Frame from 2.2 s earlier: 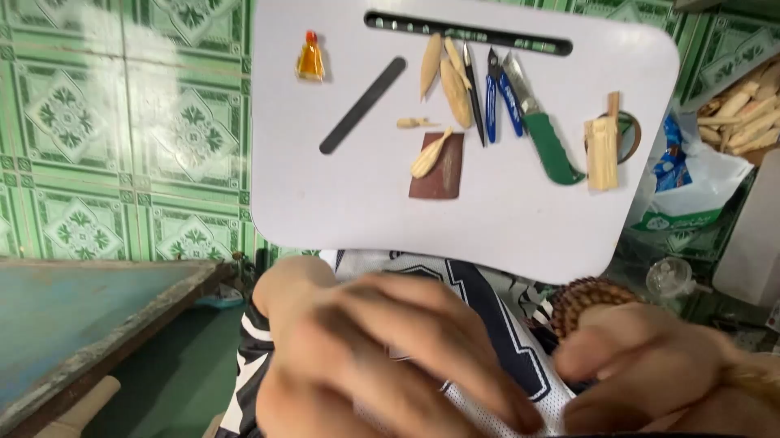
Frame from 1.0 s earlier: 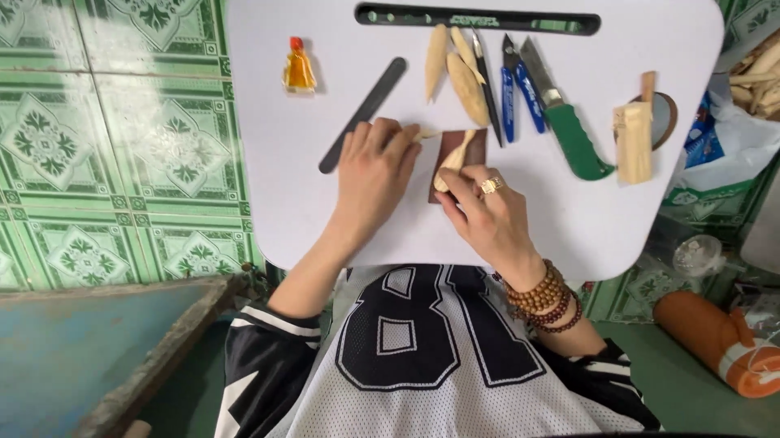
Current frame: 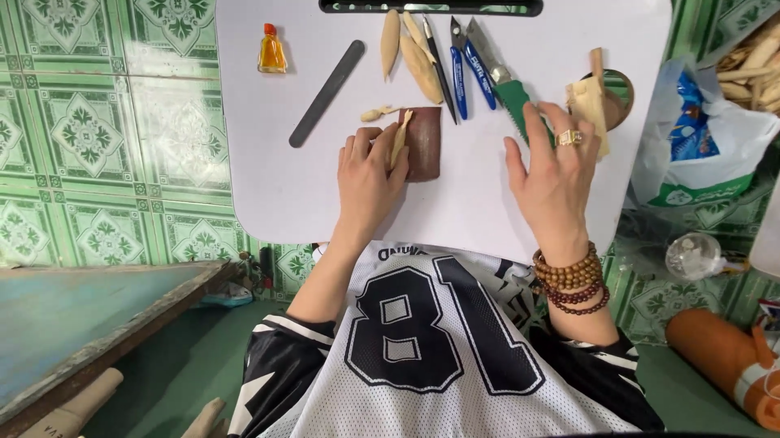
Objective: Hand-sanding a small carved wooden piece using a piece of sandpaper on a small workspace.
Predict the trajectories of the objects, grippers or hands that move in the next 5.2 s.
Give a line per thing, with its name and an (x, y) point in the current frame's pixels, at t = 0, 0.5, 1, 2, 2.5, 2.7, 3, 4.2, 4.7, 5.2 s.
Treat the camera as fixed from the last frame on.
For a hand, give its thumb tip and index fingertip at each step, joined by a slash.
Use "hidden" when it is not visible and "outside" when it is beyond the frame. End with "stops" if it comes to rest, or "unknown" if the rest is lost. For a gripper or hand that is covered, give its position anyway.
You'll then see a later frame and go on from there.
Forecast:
teardrop-shaped grooved wooden carving: (399, 141) (385, 133) (399, 141) (395, 135) (400, 136) (399, 136) (400, 138) (376, 143) (444, 158) (437, 151)
green-handled knife: (509, 91) (526, 90) (457, 162) (457, 154) (457, 149) (455, 144) (457, 145) (499, 122) stops
left hand: (402, 149)/(396, 127) (385, 132)/(387, 114) (405, 149)/(416, 104) (406, 122)/(402, 106) (413, 122)/(410, 104) (414, 117)/(410, 111) (416, 117)/(408, 118) (365, 128)/(368, 127) (403, 144)/(405, 132) (414, 156)/(410, 122)
right hand: (512, 135)/(526, 109) (521, 112)/(538, 80) (440, 167)/(455, 126) (439, 159)/(450, 124) (438, 149)/(453, 114) (435, 144)/(457, 107) (434, 145)/(459, 108) (477, 126)/(498, 96) (436, 150)/(432, 139) (428, 154)/(423, 135)

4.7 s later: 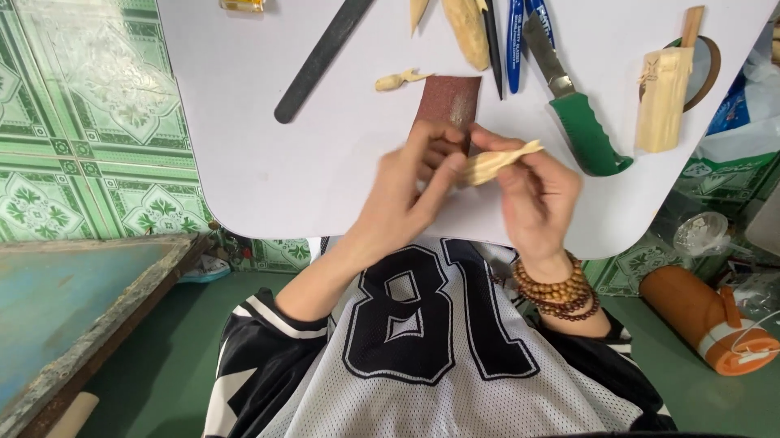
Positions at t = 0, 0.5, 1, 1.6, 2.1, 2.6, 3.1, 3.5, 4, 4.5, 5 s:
teardrop-shaped grooved wooden carving: (494, 163) (468, 139) (469, 146) (467, 148) (496, 163) (509, 180) (487, 158) (496, 164) (503, 154) (502, 167) (496, 182)
reddish-brown sandpaper: (445, 116) (447, 128) (447, 127) (448, 125) (445, 122) (435, 147) (466, 138) (461, 132) (463, 131) (458, 143) (453, 157)
small pointed wooden figurine: (399, 80) (394, 73) (386, 65) stops
left hand: (458, 158)/(457, 139) (444, 148)/(446, 106) (443, 148)/(446, 104) (443, 148)/(445, 103) (461, 157)/(457, 100) (450, 140)/(432, 87) (456, 152)/(463, 127) (445, 140)/(457, 126) (452, 142)/(461, 127) (443, 151)/(450, 140) (437, 150)/(442, 163)
right hand: (501, 168)/(486, 144) (467, 149)/(465, 129) (468, 158)/(466, 136) (468, 159)/(465, 137) (500, 172)/(496, 147) (521, 185)/(502, 157) (483, 166)/(484, 144) (490, 173)/(477, 158) (504, 163)/(491, 150) (498, 173)/(486, 155) (493, 190)/(496, 167)

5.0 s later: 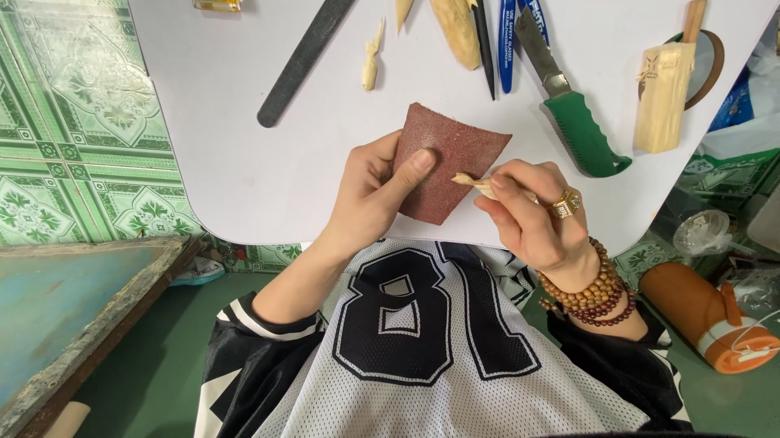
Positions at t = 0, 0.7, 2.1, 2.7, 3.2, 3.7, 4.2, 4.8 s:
teardrop-shaped grooved wooden carving: (490, 189) (488, 195) (478, 196) (479, 197) (474, 200) (478, 204) (477, 203) (495, 201)
reddish-brown sandpaper: (445, 162) (428, 166) (447, 174) (444, 173) (444, 179) (446, 182) (443, 179) (429, 176)
left hand: (427, 154)/(434, 167) (407, 158)/(409, 176) (423, 170)/(425, 182) (422, 167)/(425, 182) (424, 172)/(427, 190) (421, 171)/(426, 188) (419, 171)/(424, 188) (402, 162)/(408, 180)
right hand: (486, 197)/(490, 173) (491, 201)/(487, 183) (480, 199)/(471, 185) (484, 200)/(477, 188) (482, 199)/(472, 189) (483, 202)/(476, 191) (484, 204)/(475, 191) (496, 207)/(496, 189)

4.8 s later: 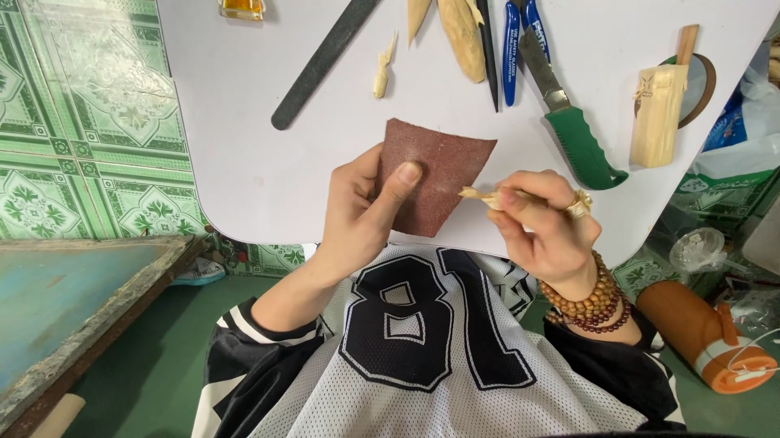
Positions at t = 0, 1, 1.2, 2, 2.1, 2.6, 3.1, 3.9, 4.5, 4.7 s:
teardrop-shaped grooved wooden carving: (496, 201) (511, 193) (511, 193) (515, 194) (508, 188) (506, 189) (519, 196) (459, 162) (459, 161) (452, 150)
reddish-brown sandpaper: (433, 175) (446, 174) (446, 172) (427, 160) (441, 168) (444, 168) (426, 158) (429, 150) stops
left hand: (408, 161)/(413, 178) (425, 162)/(430, 180) (428, 162)/(431, 182) (405, 149)/(416, 154) (420, 154)/(430, 161) (426, 154)/(436, 166) (404, 152)/(415, 160) (431, 150)/(433, 112) (436, 159)/(426, 111) (434, 160)/(426, 111)
right hand: (497, 207)/(497, 189) (542, 182)/(509, 167) (548, 173)/(508, 164) (504, 198)/(511, 167) (504, 202)/(506, 165) (497, 187)/(496, 166) (507, 197)/(510, 173) (460, 167)/(463, 151) (469, 164)/(467, 166) (457, 161)/(461, 153)

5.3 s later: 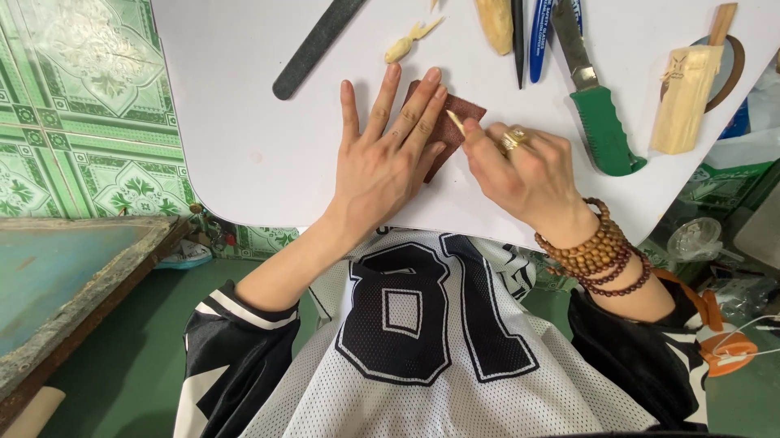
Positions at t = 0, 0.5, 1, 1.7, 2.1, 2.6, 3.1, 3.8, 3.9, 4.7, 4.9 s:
teardrop-shaped grooved wooden carving: (463, 128) (464, 122) (463, 121) (534, 197) (531, 208) (518, 185) (509, 177) (505, 179) (507, 176) (518, 157) (520, 157)
left hand: (447, 138)/(444, 84) (448, 137)/(444, 85) (448, 136)/(444, 84) (446, 138)/(445, 85) (444, 138)/(445, 85) (433, 159)/(440, 104) (442, 156)/(455, 124) (473, 176)/(477, 159) (471, 176)/(472, 158) (471, 191)/(487, 152) (471, 194)/(495, 151)
right hand: (472, 137)/(471, 131) (471, 135)/(468, 121) (469, 136)/(468, 118) (540, 197)/(528, 189) (528, 216)/(524, 198) (534, 187)/(504, 175) (528, 178)/(487, 155) (513, 190)/(491, 127) (513, 194)/(500, 120) (522, 172)/(527, 118) (545, 163)/(526, 113)

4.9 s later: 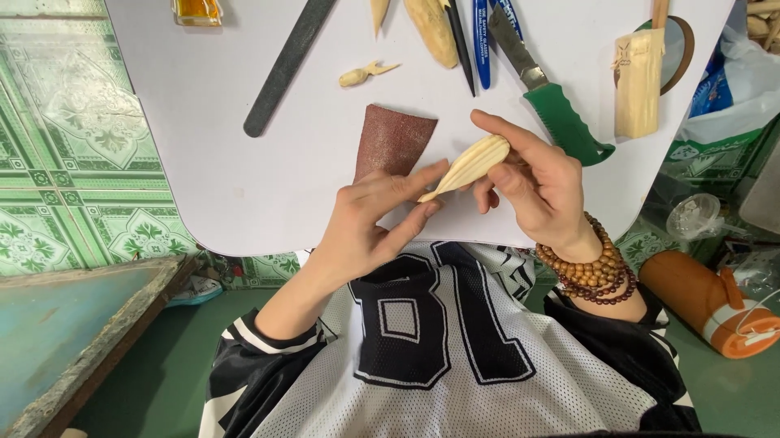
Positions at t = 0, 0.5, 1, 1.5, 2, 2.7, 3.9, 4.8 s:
teardrop-shaped grooved wooden carving: (472, 165) (473, 164) (441, 144) (425, 139) (430, 140) (422, 151) (489, 182) (442, 148)
left hand: (432, 206)/(444, 164) (438, 207)/(451, 166) (403, 162)/(396, 122) (404, 163)/(391, 121) (406, 164)/(393, 122) (409, 170)/(394, 122) stops
right hand: (497, 168)/(475, 124) (480, 168)/(467, 124) (437, 151)/(444, 113) (416, 150)/(425, 133) (425, 147)/(436, 137) (415, 162)/(424, 157) (500, 159)/(470, 144) (441, 161)/(443, 138)

